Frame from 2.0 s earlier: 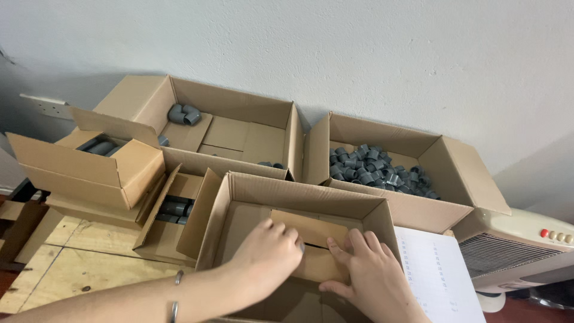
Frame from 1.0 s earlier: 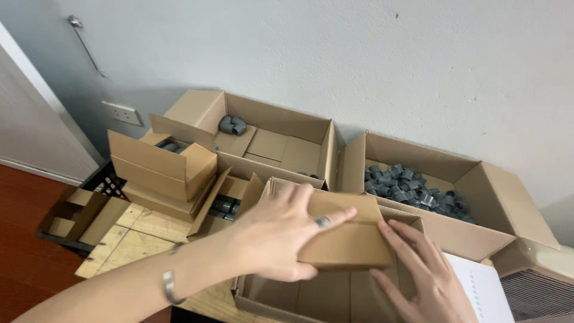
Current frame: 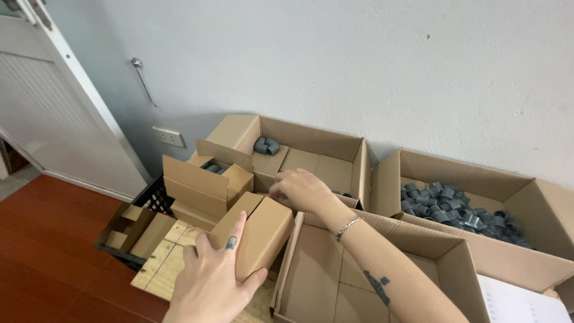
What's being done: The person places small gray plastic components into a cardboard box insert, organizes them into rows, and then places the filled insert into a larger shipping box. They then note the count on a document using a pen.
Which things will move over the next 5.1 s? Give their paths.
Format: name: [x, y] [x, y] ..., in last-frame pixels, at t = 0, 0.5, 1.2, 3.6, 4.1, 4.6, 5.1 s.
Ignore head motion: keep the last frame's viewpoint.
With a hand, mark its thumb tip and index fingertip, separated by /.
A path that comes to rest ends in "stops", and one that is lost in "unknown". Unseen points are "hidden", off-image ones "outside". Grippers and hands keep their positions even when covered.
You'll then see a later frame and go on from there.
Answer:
small cardboard box filled with gray fittings: [252, 233] [261, 223] [263, 217] [240, 221] stops
small open cardboard box: [126, 229] [126, 229] [126, 229] [117, 221] outside [174, 263] [383, 287]
left hand: [266, 271]/[241, 211] [281, 252]/[253, 203] [281, 254]/[258, 215] [123, 237]/[123, 235] outside unknown
right hand: [281, 195]/[276, 200] [299, 190]/[281, 194] [278, 201]/[272, 186] unknown

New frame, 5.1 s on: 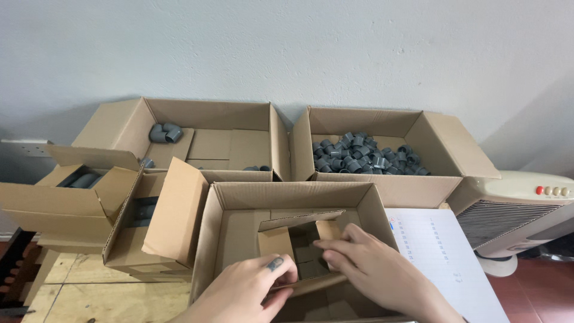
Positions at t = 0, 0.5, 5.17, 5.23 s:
small open cardboard box: [302, 251] [303, 246] [282, 251] [282, 251]
blue pen: [392, 226] [392, 226] [499, 309] [496, 306]
left hand: [287, 294]/[288, 282] [290, 288]/[289, 271] outside/[225, 318] outside/[235, 321]
right hand: [328, 254]/[314, 241] [323, 247]/[314, 244] [464, 288]/[471, 311] [462, 288]/[471, 311]

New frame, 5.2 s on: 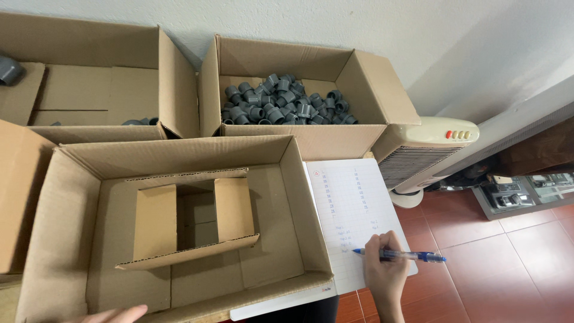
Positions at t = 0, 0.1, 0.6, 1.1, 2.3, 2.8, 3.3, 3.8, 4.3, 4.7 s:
small open cardboard box: [194, 218] [194, 218] [194, 218] [194, 218] [208, 211] [209, 206] [215, 202] [219, 200] [219, 209] [222, 214]
blue pen: [401, 255] [399, 253] [398, 252] [400, 251] [310, 207] hidden hidden hidden hidden hidden
left hand: outside/[129, 302] outside/[143, 302] outside/[150, 304] outside/[152, 304] [152, 260]/[171, 231] [138, 257]/[133, 247] [108, 261]/[111, 241] [117, 270]/[134, 246] [142, 279]/[193, 253] [141, 282]/[187, 268]
right hand: [374, 235]/[378, 257] [372, 235]/[378, 256] [373, 235]/[376, 256] [365, 232]/[368, 240] [226, 227]/[209, 204] [241, 217]/[235, 196] [285, 201]/[274, 172] [242, 211]/[270, 194] [237, 200]/[240, 191] [245, 213]/[245, 210]

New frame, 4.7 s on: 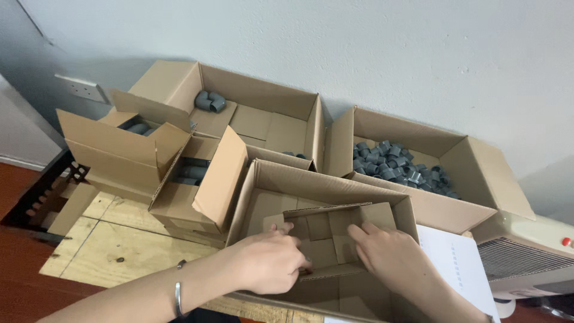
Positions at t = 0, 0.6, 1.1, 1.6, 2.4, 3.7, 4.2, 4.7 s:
small open cardboard box: [326, 240] [331, 243] [334, 244] [334, 236] [339, 245] [325, 236] stops
left hand: [293, 264]/[312, 270] [297, 272]/[293, 272] [303, 270]/[319, 266] [290, 276]/[294, 260] [278, 268]/[280, 277] unknown
right hand: [360, 243]/[362, 241] [354, 281]/[360, 276] [355, 281]/[341, 272] [341, 274]/[330, 262] [337, 195]/[353, 207] [233, 146]/[219, 138] [249, 143]/[235, 144] [265, 140]/[256, 133]

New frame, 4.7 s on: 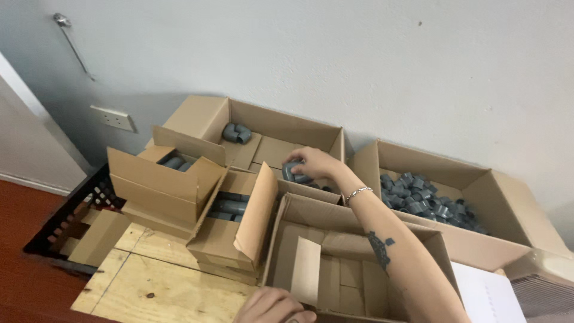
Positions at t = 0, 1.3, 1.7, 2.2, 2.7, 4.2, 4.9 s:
gray plastic elbow fitting: [302, 176] [394, 264] [380, 267] [379, 263] [383, 264] [391, 282] [383, 278]
gray plastic elbow fitting: [290, 170] [360, 278] [363, 296] [360, 295] [373, 287] [393, 305] [393, 305]
left hand: [299, 303]/[312, 315] [347, 287]/[360, 276] [344, 299]/[363, 293] [342, 297]/[355, 293] [365, 297]/[360, 289] [380, 270]/[385, 263] [236, 164]/[227, 167]
right hand: [293, 171]/[284, 164] [395, 278]/[383, 258] [397, 267]/[376, 264] [380, 281]/[373, 266] [386, 272]/[374, 256] [386, 291]/[384, 277] [379, 293]/[378, 280]

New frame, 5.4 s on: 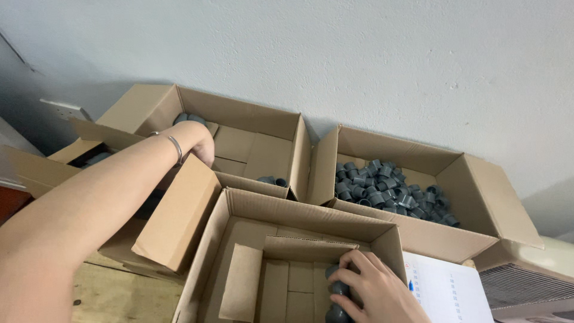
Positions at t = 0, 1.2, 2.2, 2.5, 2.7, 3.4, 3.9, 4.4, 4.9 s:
gray plastic elbow fitting: hidden hidden hidden hidden hidden hidden hidden [207, 156] [302, 285]
left hand: [200, 172]/[191, 173] [299, 268]/[309, 271] [278, 169]/[265, 188] [174, 131]/[177, 120] [176, 150]/[174, 144] [177, 160]/[171, 163] [186, 170]/[176, 171] [217, 148]/[216, 148] [305, 295]/[305, 274]
right hand: [331, 296]/[332, 282] [332, 297]/[340, 278] [328, 285]/[324, 266] [328, 285]/[324, 266] [327, 285]/[324, 267] [324, 285]/[322, 266] [325, 285]/[322, 265] [327, 283]/[321, 264] [327, 280]/[321, 262]

